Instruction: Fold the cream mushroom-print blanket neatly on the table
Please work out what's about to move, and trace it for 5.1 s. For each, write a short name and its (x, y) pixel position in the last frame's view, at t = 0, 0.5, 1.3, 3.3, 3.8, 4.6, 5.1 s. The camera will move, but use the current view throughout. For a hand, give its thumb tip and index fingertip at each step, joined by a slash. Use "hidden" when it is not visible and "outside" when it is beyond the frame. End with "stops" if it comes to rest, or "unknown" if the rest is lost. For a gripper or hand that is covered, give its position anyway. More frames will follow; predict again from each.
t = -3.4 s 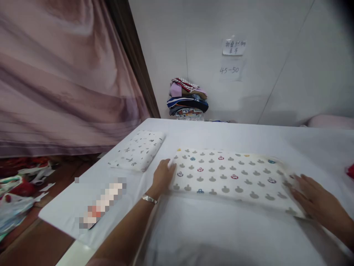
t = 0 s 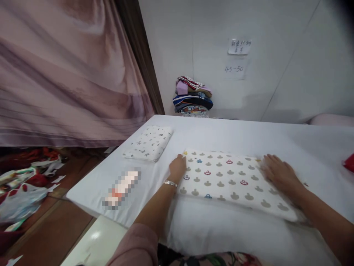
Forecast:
cream mushroom-print blanket: (233, 180) (234, 180) (235, 179) (260, 185) (282, 184) (283, 183) (278, 183)
left hand: (184, 158)/(182, 159) (189, 148)/(186, 153) (187, 150)/(184, 151) (262, 146)/(261, 149) (307, 171)/(308, 172) (303, 203)/(289, 186) (255, 181)/(239, 166)
right hand: (267, 168)/(266, 159) (262, 170)/(261, 161) (256, 169)/(256, 161) (249, 164)/(238, 158) (295, 182)/(274, 178) outside/(332, 199) (334, 209)/(332, 199)

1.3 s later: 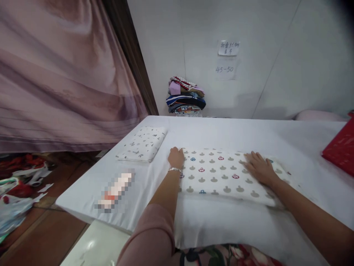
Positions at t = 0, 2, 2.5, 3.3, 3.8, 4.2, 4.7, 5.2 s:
cream mushroom-print blanket: (228, 174) (249, 177) (269, 175) (270, 174) (266, 175) (229, 169) (225, 164) (231, 166)
left hand: (181, 149)/(178, 151) (247, 140)/(247, 143) (289, 162)/(290, 162) (287, 190)/(275, 177) (245, 174)/(230, 162) (211, 150)/(209, 143) (241, 194)/(236, 190) (235, 192)/(237, 195)
right hand: (247, 163)/(247, 156) (238, 158)/(229, 154) (280, 173)/(262, 170) (347, 201)/(311, 185) (313, 194)/(313, 186) (261, 212)/(254, 191) (265, 168)/(261, 163) (270, 166)/(267, 161)

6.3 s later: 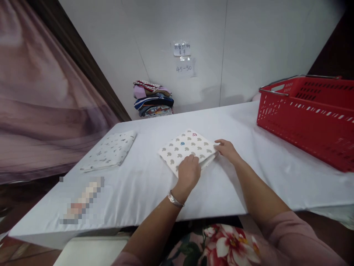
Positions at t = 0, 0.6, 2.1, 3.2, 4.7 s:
left hand: (195, 165)/(197, 165) (197, 166)/(197, 165) (206, 159)/(201, 157) (207, 160)/(207, 157) (175, 168)/(174, 166)
right hand: (215, 148)/(214, 143) (214, 148)/(215, 145) (213, 144)/(216, 142) (213, 148)/(216, 138) (196, 170)/(191, 163)

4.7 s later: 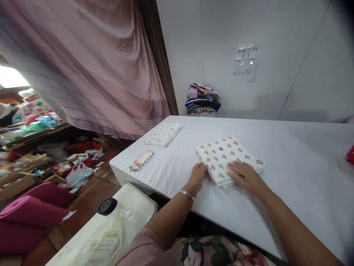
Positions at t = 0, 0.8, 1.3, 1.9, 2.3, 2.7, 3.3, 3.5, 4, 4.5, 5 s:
left hand: (209, 166)/(208, 164) (211, 168)/(217, 167) (198, 153)/(197, 150) (194, 147)/(196, 146) (196, 144)/(197, 141) (214, 154)/(212, 146) (214, 154)/(211, 146) (214, 154)/(212, 146) (215, 154)/(212, 146) (214, 164)/(217, 161) (223, 187)/(225, 174)
right hand: (230, 176)/(225, 168) (226, 187)/(217, 169) (226, 186)/(216, 174) (226, 185)/(215, 174) (227, 185)/(215, 174) (222, 179)/(216, 167) (219, 145)/(223, 139) (220, 145)/(223, 139) (230, 153)/(232, 147) (260, 159)/(259, 156) (263, 162)/(266, 169)

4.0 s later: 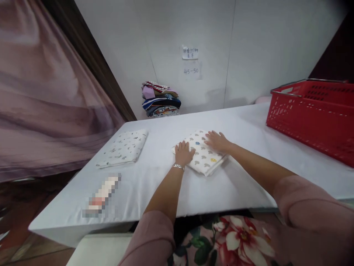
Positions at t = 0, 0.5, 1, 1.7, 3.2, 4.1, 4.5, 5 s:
cream mushroom-print blanket: (201, 151) (202, 149) (203, 148) (201, 146) (208, 149) stops
left hand: (194, 149)/(188, 142) (198, 159)/(198, 155) (212, 176)/(210, 164) (211, 164)/(211, 163) (207, 168)/(206, 155) (182, 158)/(182, 150) (184, 151)/(180, 147) (184, 150)/(182, 137)
right hand: (206, 143)/(205, 138) (229, 140)/(227, 138) (231, 142)/(235, 146) (228, 142)/(233, 143) (222, 148)/(222, 138) (224, 167)/(212, 160) (227, 165)/(212, 157) (238, 157)/(226, 145)

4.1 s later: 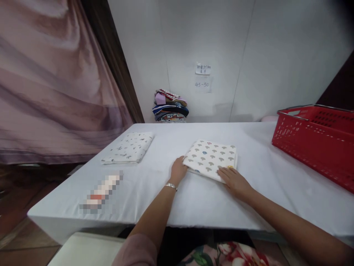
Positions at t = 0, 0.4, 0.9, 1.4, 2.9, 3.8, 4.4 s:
cream mushroom-print blanket: (211, 158) (211, 158) (213, 160) (212, 177) (206, 177) (206, 173) (207, 170)
left hand: (185, 165)/(186, 157) (189, 158)/(184, 154) (190, 157)/(189, 144) (184, 139)/(183, 145) (190, 156)/(187, 154) (192, 151)/(189, 148) (202, 171)/(200, 163)
right hand: (226, 180)/(215, 172) (230, 179)/(215, 169) (242, 172)/(231, 158) (234, 146)/(236, 128) (224, 165)/(218, 160) (219, 153)/(219, 149) (233, 177)/(233, 167)

